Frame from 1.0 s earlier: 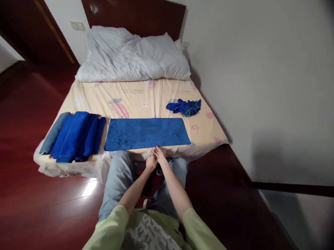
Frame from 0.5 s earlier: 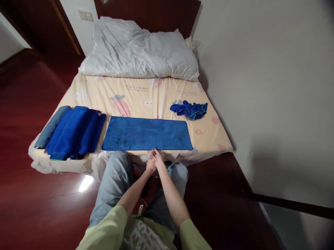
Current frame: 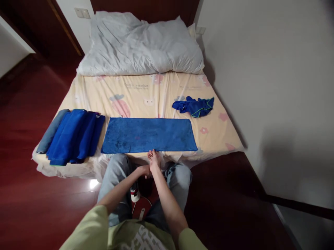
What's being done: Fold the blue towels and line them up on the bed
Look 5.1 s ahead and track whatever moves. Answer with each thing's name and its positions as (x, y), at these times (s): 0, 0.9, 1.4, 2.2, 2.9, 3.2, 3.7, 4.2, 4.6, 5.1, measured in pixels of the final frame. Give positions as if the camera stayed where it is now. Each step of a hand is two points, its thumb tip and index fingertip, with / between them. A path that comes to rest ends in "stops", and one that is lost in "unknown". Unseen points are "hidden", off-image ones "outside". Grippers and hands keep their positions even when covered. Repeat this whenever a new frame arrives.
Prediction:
light blue towel: (149, 135) (150, 136) (152, 134) (153, 104) (119, 104) (117, 132) (122, 147) (115, 97) (133, 131) (132, 132)
left hand: (160, 177)/(161, 174) (155, 119)/(155, 118) (155, 115)/(155, 114) (117, 49)/(115, 49) (32, 34)/(31, 28) (45, 99)/(51, 94) (72, 109)/(70, 106) (72, 95)/(72, 89) (111, 151)/(112, 147) (110, 150)/(112, 150)
right hand: (153, 149)/(153, 151) (154, 151)/(152, 152) (154, 152)/(153, 153) (212, 92)/(207, 92) (194, 43)/(203, 45) (180, 110)/(190, 104) (163, 112)/(170, 109) (153, 100)/(158, 95) (150, 149)/(151, 147) (151, 147)/(151, 147)

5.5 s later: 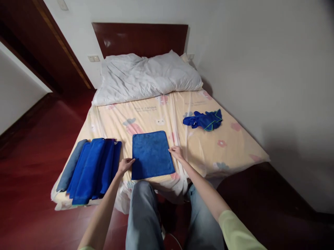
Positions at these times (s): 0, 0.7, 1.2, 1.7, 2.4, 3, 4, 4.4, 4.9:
left hand: (135, 159)/(134, 161) (135, 134)/(135, 134) (142, 141)/(141, 136) (135, 179)/(137, 171) (144, 181)/(138, 175) (132, 180)/(134, 173) (129, 187)/(136, 183) (130, 184)/(137, 177) (133, 170)/(133, 170)
right hand: (168, 149)/(170, 150) (164, 131)/(163, 132) (159, 137)/(159, 132) (176, 175)/(172, 165) (187, 182)/(184, 178) (176, 172)/(171, 167) (177, 179)/(174, 179) (176, 177)/(171, 176) (173, 163)/(172, 163)

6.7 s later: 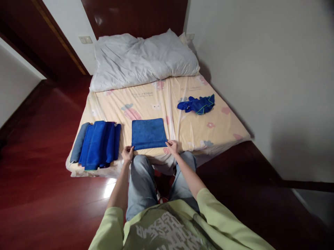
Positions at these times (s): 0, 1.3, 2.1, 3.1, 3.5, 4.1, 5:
left hand: (134, 147)/(132, 147) (134, 150)/(139, 143) (131, 157)/(138, 149) (130, 155)/(134, 150) (132, 151)/(133, 150) (131, 148)/(131, 151) (131, 151)/(132, 147)
right hand: (166, 142)/(167, 143) (164, 148)/(159, 142) (166, 152)/(160, 146) (169, 149)/(164, 145) (168, 147)/(166, 145) (166, 142)/(169, 147) (168, 144)/(168, 140)

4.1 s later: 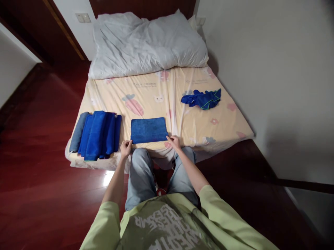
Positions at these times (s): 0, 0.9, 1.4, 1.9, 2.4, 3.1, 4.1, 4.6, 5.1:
left hand: (131, 140)/(131, 144) (131, 143)/(132, 140) (134, 144)/(139, 137) (132, 149)/(137, 143) (130, 148)/(133, 143) (132, 141)/(131, 142) (132, 139)/(131, 143) (132, 142)/(135, 138) (134, 145)/(134, 136)
right hand: (167, 136)/(170, 141) (169, 138)/(169, 134) (165, 141)/(160, 135) (167, 145)/(162, 140) (169, 144)/(166, 139) (166, 137)/(168, 139) (166, 136)/(169, 140) (167, 139)/(165, 136) (167, 142)/(164, 134)

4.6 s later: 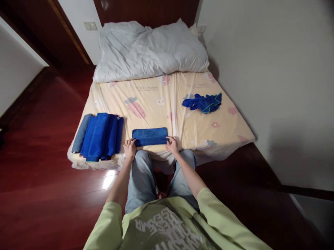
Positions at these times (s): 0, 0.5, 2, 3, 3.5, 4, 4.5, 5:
light blue towel: (150, 137) (150, 136) (151, 138) (150, 138) (153, 139) (123, 149) (75, 135) (77, 137)
left hand: (134, 143)/(136, 140) (136, 147)/(135, 138) (133, 141)/(133, 141) (136, 146)/(138, 142) (137, 145)/(140, 140) (115, 174)/(120, 168) (74, 158)/(78, 153) (110, 175)/(107, 165)

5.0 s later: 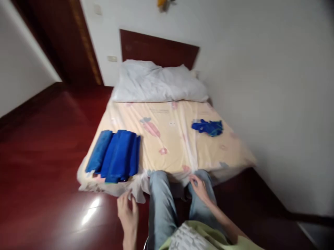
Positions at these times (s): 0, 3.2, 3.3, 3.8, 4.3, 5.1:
blue towel with green trim: (213, 128) (188, 161) (188, 163) (177, 187) (154, 210) (156, 209)
dark blue towel with white tag: (199, 126) (199, 126) (199, 126) (199, 126) (192, 143) (218, 137)
right hand: (188, 180)/(188, 179) (189, 204)/(186, 190) (195, 209)/(190, 196) (209, 169)/(202, 165) (195, 149)/(197, 138) (207, 144)/(207, 140)

